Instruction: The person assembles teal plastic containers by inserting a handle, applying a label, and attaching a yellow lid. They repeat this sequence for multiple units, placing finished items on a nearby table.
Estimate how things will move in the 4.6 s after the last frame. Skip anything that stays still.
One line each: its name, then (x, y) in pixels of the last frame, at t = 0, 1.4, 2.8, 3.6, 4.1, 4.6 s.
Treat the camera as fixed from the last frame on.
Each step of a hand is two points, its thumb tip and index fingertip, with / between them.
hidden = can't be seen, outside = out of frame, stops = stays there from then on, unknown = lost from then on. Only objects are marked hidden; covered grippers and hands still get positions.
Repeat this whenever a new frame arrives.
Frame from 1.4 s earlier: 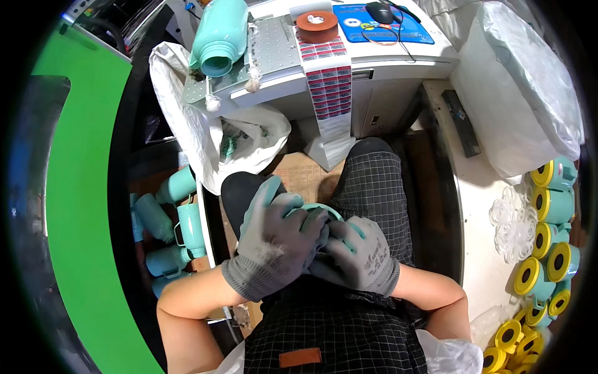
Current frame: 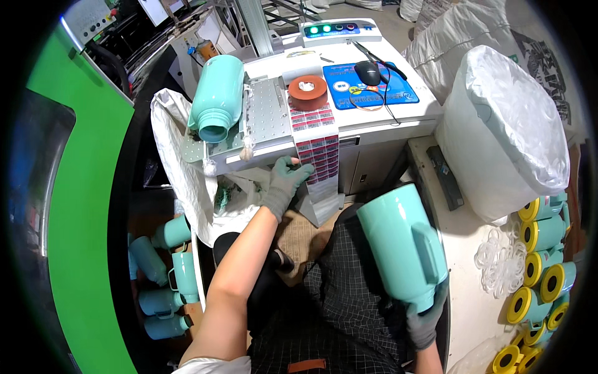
teal plastic jug: (404, 245) (378, 254) (209, 94) (220, 96) stops
teal plastic jug: (217, 96) (217, 96) (275, 300) (289, 286) (300, 278) (285, 250)
yellow round lid: hidden hidden hidden hidden (503, 358) (486, 322)
left hand: (310, 166)/(298, 157) (339, 241)/(327, 240) (281, 300)/(265, 261) (262, 273)/(261, 240) (278, 264)/(273, 229) (221, 228)/(233, 221)
right hand: (408, 303)/(446, 272) (368, 313)/(394, 297) (221, 129)/(202, 116) (450, 268)/(474, 260) (507, 355)/(513, 363) (505, 329)/(503, 316)

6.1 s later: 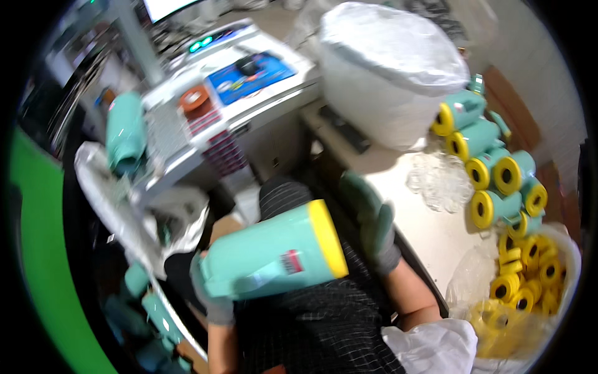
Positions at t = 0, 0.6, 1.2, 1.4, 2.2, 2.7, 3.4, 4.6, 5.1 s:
teal plastic jug: (266, 254) (522, 130) hidden hidden hidden hidden hidden hidden hidden
teal plastic jug: (163, 318) (163, 318) (163, 318) (163, 318) (163, 318) (162, 321) (133, 305) (247, 277) (231, 289)
yellow round lid: (328, 238) (502, 154) hidden hidden hidden hidden hidden hidden hidden
left hand: (205, 267)/(203, 256) (280, 266)/(282, 239) (268, 253)/(271, 242) (268, 252)/(271, 246) (309, 275)/(305, 257) (173, 330)/(176, 342) (157, 317)/(151, 320) (284, 284)/(262, 240) (275, 315)/(248, 273)
right hand: (375, 198)/(346, 178) (505, 159)/(502, 146) (465, 262)/(476, 266) (471, 276)/(475, 275) (454, 278)/(467, 271) (300, 242)/(290, 224) (244, 276)/(233, 266) (322, 269)/(308, 268) (225, 224)/(222, 190)

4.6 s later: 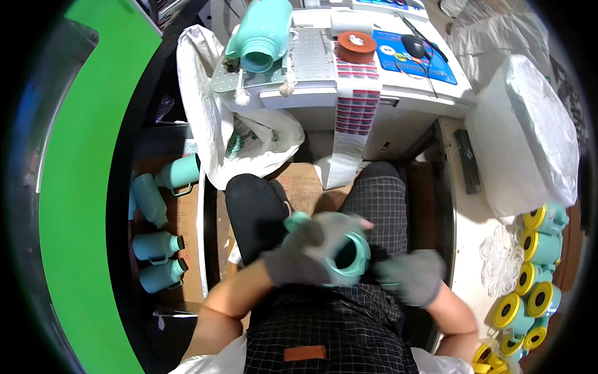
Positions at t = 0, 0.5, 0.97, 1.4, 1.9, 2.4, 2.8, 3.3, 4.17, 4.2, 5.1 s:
teal plastic jug: (338, 252) (321, 258) (376, 253) (378, 254) (357, 234) (346, 238) (341, 251) (343, 256) (432, 218) (432, 217) (417, 220)
translucent white ring: hidden hidden (485, 264) (489, 248) (362, 219) hidden hidden hidden hidden hidden hidden
red and white label: hidden hidden hidden hidden hidden hidden hidden hidden (342, 111) (341, 110) (398, 191)
left hand: (356, 274)/(369, 223) (328, 298)/(339, 249) (335, 256)/(358, 213) (344, 260)/(374, 214) (349, 266)/(344, 242) (335, 233)/(349, 214) (347, 225)/(344, 216) (344, 225)/(355, 215) (347, 119)/(335, 109) (347, 116)/(335, 105) (391, 187)/(391, 187)
right hand: (390, 279)/(381, 271) (339, 183)/(359, 150) (482, 258)/(486, 256) (487, 248)/(491, 248) (351, 263)/(359, 240) (323, 266)/(337, 243) (327, 266)/(341, 254) (328, 265)/(348, 259) (426, 275)/(464, 252) (422, 276)/(461, 254) (390, 278)/(440, 260)

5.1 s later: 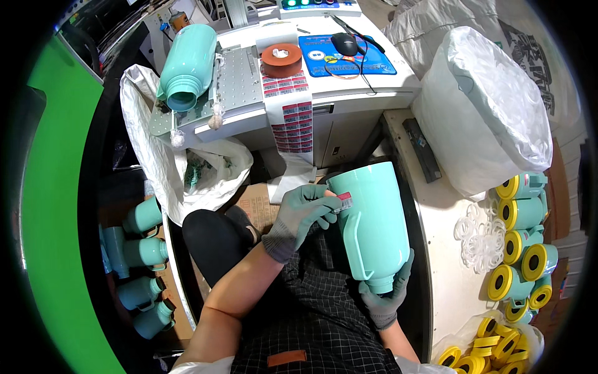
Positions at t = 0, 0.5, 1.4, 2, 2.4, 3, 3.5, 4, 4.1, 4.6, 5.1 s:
teal plastic jug: (189, 65) (189, 65) (235, 285) (276, 286) (285, 270) (262, 260) (298, 249) (298, 265) (301, 263) (519, 231) (533, 128)
teal plastic jug: (371, 224) (379, 217) (178, 66) (185, 66) stops
yellow round lid: hidden hidden hidden hidden hidden (401, 262) (385, 237) (364, 255) (370, 248) (461, 251) hidden
red and white label: hidden hidden hidden hidden hidden (286, 283) (306, 238) (315, 247) (328, 254) hidden hidden
red and white label: (343, 201) (371, 183) hidden hidden hidden hidden hidden hidden hidden hidden hidden
left hand: (334, 200)/(335, 199) (255, 171)/(228, 144) (270, 287)/(239, 247) (252, 279)/(245, 239) (258, 249)/(251, 208) (220, 231)/(213, 203) (232, 249)/(239, 238) (243, 250)/(245, 245) (225, 245)/(233, 242) (332, 298)/(326, 242) (319, 261)/(311, 231)
right hand: (360, 284)/(407, 257) (380, 279)/(424, 245) (196, 109)/(173, 86) (279, 189)/(285, 158) (473, 321)/(479, 325) (426, 263)/(425, 252) (388, 242)/(395, 223) (361, 282)/(373, 247) (370, 272)/(375, 242) (493, 254)/(488, 227) (531, 134)/(531, 131)

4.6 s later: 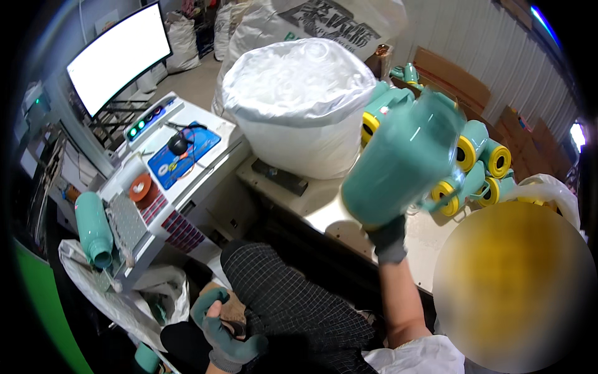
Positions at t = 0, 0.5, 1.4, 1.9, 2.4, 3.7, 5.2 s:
teal plastic jug: (402, 159) (369, 62) hidden hidden hidden hidden (371, 66)
teal plastic jug: hidden hidden outside outside (180, 365) (245, 324) (239, 313)
left hand: (268, 332)/(223, 297) (259, 312)/(236, 296) outside outside (210, 332)/(180, 319) (302, 338)/(289, 302) (247, 333)/(229, 303)
right hand: (399, 196)/(375, 182) (370, 74)/(370, 72) (252, 273)/(248, 267) (206, 340)/(195, 331) (210, 337)/(192, 310) (290, 342)/(282, 331) (361, 189)/(363, 189)

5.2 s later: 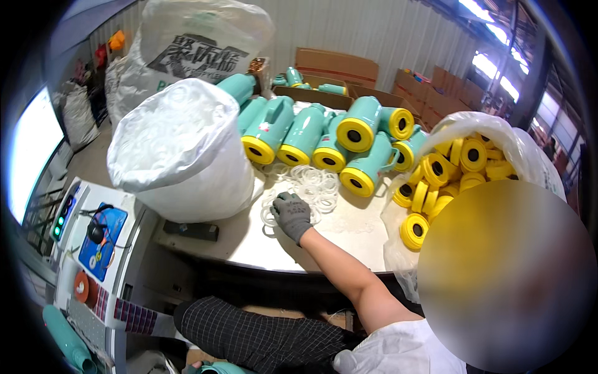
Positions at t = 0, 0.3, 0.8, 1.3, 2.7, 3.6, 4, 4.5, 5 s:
teal plastic jug: (220, 368) (218, 363) outside outside outside outside outside outside outside
translucent white ring: hidden hidden hidden hidden (316, 178) (194, 371) outside hidden hidden
left hand: outside/(205, 363) outside/(196, 358) outside/(199, 364) outside/(202, 363) outside/(203, 362) outside outside outside outside
right hand: (273, 209)/(276, 208) (278, 199)/(283, 200) (293, 191)/(286, 182) (308, 184)/(308, 178) (312, 177)/(321, 177) outside outside outside outside

